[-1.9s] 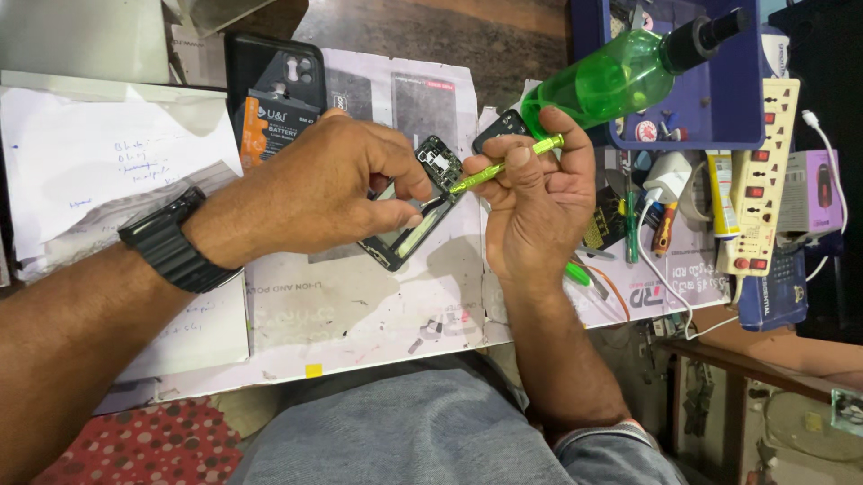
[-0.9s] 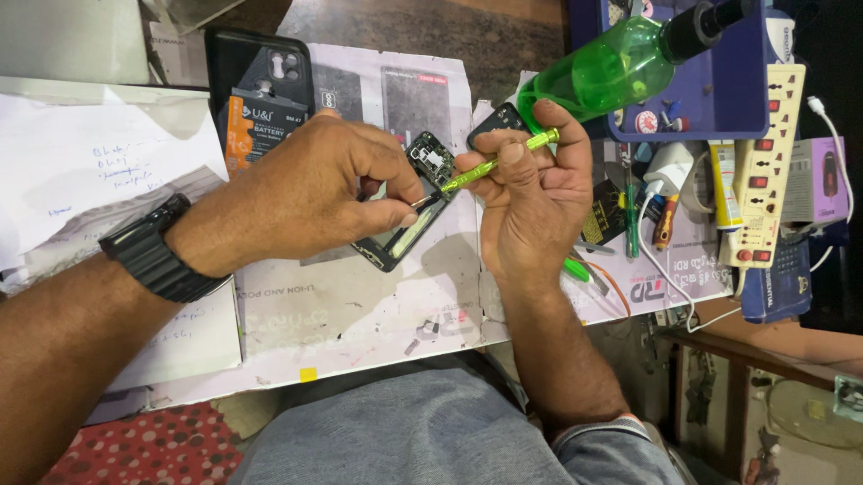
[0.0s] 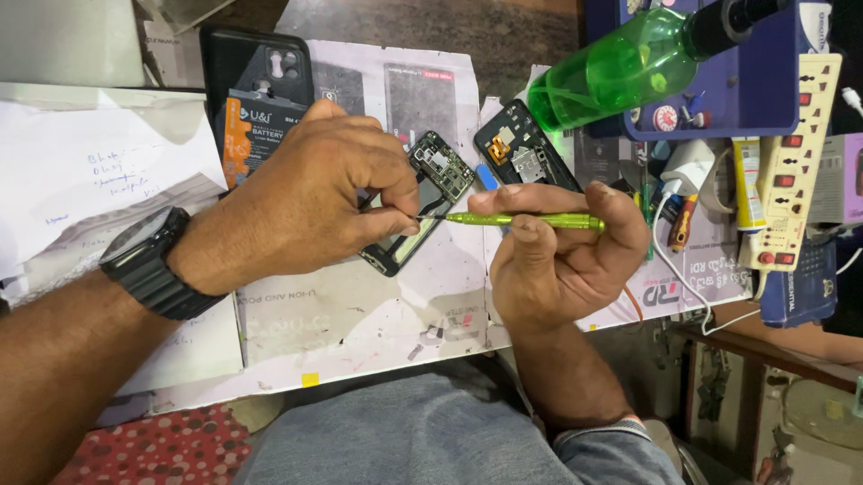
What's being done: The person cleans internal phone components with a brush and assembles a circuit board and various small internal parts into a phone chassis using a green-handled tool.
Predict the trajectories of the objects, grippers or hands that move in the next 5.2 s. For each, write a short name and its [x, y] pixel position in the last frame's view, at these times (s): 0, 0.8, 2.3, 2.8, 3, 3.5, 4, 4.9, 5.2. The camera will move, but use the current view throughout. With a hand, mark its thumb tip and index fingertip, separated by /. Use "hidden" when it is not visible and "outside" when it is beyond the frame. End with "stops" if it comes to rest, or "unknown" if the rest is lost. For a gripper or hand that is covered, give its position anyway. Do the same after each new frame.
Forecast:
green-handled precision screwdriver: [512, 220] [501, 221] [503, 279] [463, 283] [457, 284] [457, 282] [448, 288] [414, 286] hidden
left hand: [411, 228]/[392, 220] [409, 223]/[383, 218] [364, 239]/[360, 223] [359, 230]/[366, 214] [360, 231]/[364, 215] [362, 231]/[366, 214] [365, 237]/[368, 216] [361, 238]/[360, 221] [368, 232]/[362, 215]
right hand: [531, 219]/[602, 184] [510, 215]/[574, 185] [520, 263]/[573, 241] [473, 273]/[504, 255] [465, 275]/[494, 254] [464, 275]/[492, 252] [448, 286]/[464, 267] [426, 293]/[421, 281] [419, 294]/[423, 276]

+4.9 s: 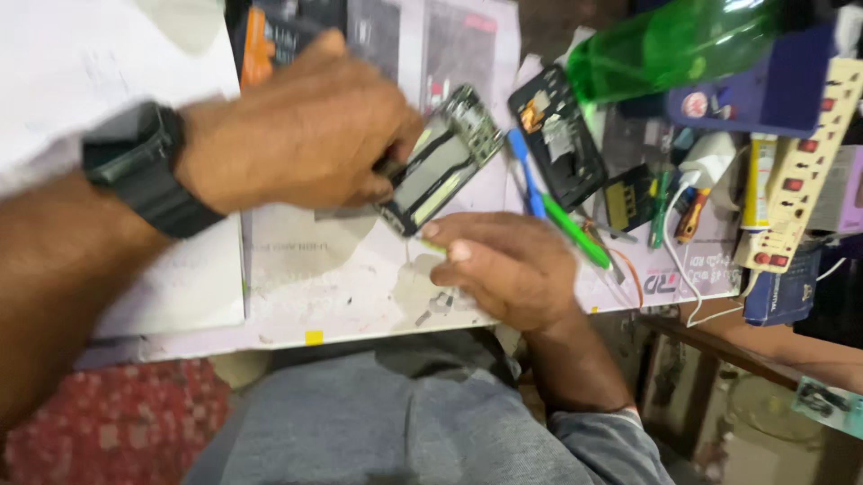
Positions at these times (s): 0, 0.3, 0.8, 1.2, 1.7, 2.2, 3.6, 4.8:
green-handled precision screwdriver: [438, 245] hidden hidden hidden hidden hidden [456, 291] [639, 151]
left hand: [382, 190]/[384, 171] [391, 183]/[389, 164] [389, 194]/[390, 169] [393, 192]/[406, 175] [393, 192]/[395, 184] [388, 194]/[391, 189] [383, 193]/[374, 182] [372, 191]/[366, 178]
right hand: [446, 255]/[450, 238] [442, 254]/[457, 232] [433, 267]/[455, 239] [439, 261]/[456, 240] [450, 258]/[447, 246] [443, 253]/[451, 235] [431, 266]/[425, 246] [629, 141]/[686, 115]

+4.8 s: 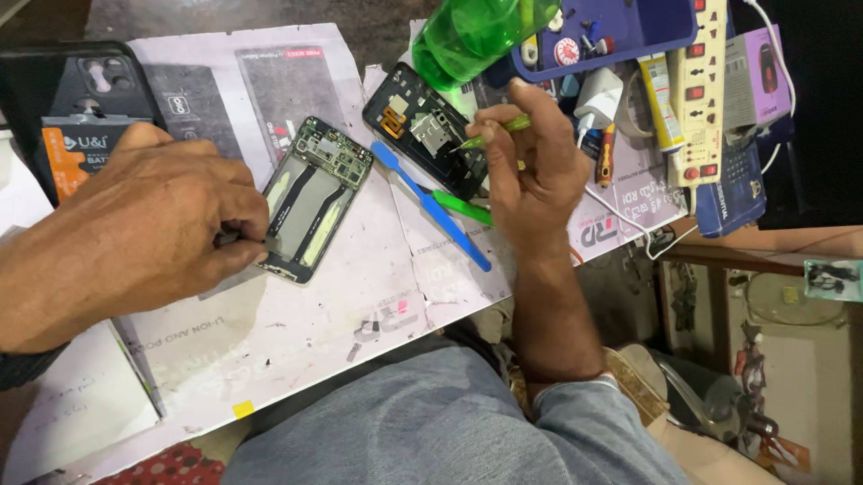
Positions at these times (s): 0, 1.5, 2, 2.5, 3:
green-handled precision screwdriver: [496, 132] [424, 179] [381, 182] [372, 188] [375, 208]
left hand: [258, 260]/[248, 249] [297, 242]/[298, 222] [299, 249]/[297, 234] [300, 236]/[287, 234] [300, 228]/[288, 228]
right hand: [487, 124]/[520, 84] [440, 160]/[479, 106] [397, 168]/[431, 107] [387, 176]/[425, 116] [389, 202]/[432, 164]

